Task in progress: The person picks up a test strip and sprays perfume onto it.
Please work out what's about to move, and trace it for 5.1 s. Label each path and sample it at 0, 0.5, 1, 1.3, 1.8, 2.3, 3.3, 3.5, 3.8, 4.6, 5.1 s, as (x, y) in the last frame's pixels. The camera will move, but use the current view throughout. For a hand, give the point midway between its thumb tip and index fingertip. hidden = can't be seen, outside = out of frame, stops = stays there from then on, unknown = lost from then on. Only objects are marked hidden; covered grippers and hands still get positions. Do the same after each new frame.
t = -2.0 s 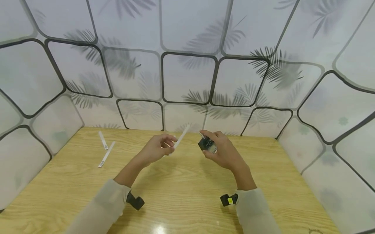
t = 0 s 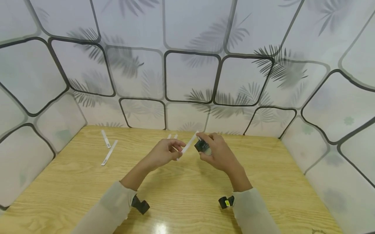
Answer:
white paper test strip: (190, 142) (190, 142) (189, 142) (186, 141) (169, 140) (160, 142) stops
left hand: (184, 151) (184, 151) (183, 151) (181, 149) (165, 145) (157, 145) (153, 144) (149, 143) (141, 142) (110, 139) (109, 140)

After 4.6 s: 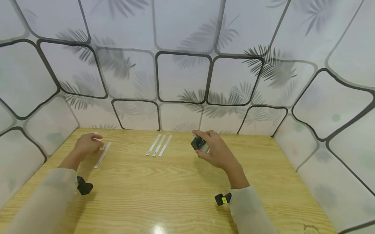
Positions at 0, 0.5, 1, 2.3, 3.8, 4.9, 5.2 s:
white paper test strip: (98, 140) (98, 140) (97, 139) (100, 139) (137, 137) (173, 138) (177, 140)
left hand: (103, 141) (102, 141) (99, 143) (96, 145) (133, 143) (166, 147) (169, 149)

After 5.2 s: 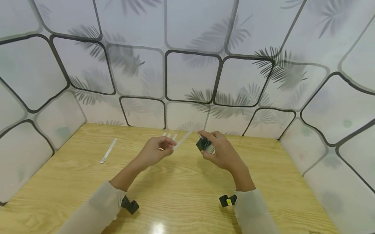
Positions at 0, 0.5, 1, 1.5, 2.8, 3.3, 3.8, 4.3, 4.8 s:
white paper test strip: (183, 139) (183, 139) (184, 140) (185, 142) (184, 141) (184, 142) (167, 138) (154, 136) (151, 139)
left hand: (175, 148) (174, 149) (175, 150) (176, 152) (176, 151) (175, 151) (163, 143) (151, 140) (147, 144)

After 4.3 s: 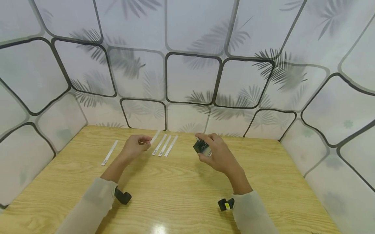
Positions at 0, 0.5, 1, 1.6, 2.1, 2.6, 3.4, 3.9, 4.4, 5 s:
left hand: (152, 142) (148, 145) (148, 147) (147, 146) (147, 142) (136, 141) (113, 153) (108, 156) (107, 157) (111, 157)

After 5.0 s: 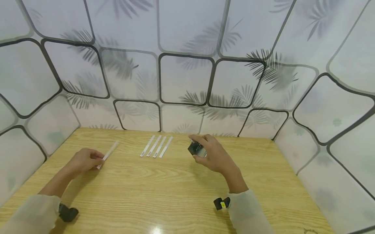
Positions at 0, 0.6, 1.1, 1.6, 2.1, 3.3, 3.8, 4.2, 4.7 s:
white paper test strip: (108, 155) (123, 147) (140, 145) (156, 146) (170, 146) (177, 146) stops
left hand: (104, 159) (120, 152) (136, 150) (154, 150) (167, 151) (173, 153) stops

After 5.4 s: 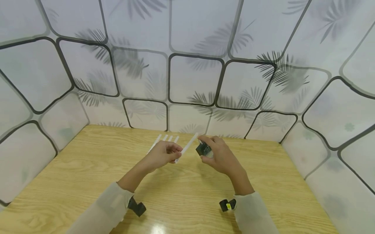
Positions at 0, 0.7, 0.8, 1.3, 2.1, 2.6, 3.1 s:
white paper test strip: (187, 147) (177, 144) (174, 143) (154, 142) (145, 140) (145, 142) (147, 143)
left hand: (182, 153) (173, 149) (169, 148) (150, 145) (142, 144) stops
right hand: (199, 147) (201, 147) (200, 147) (201, 149) (207, 145) stops

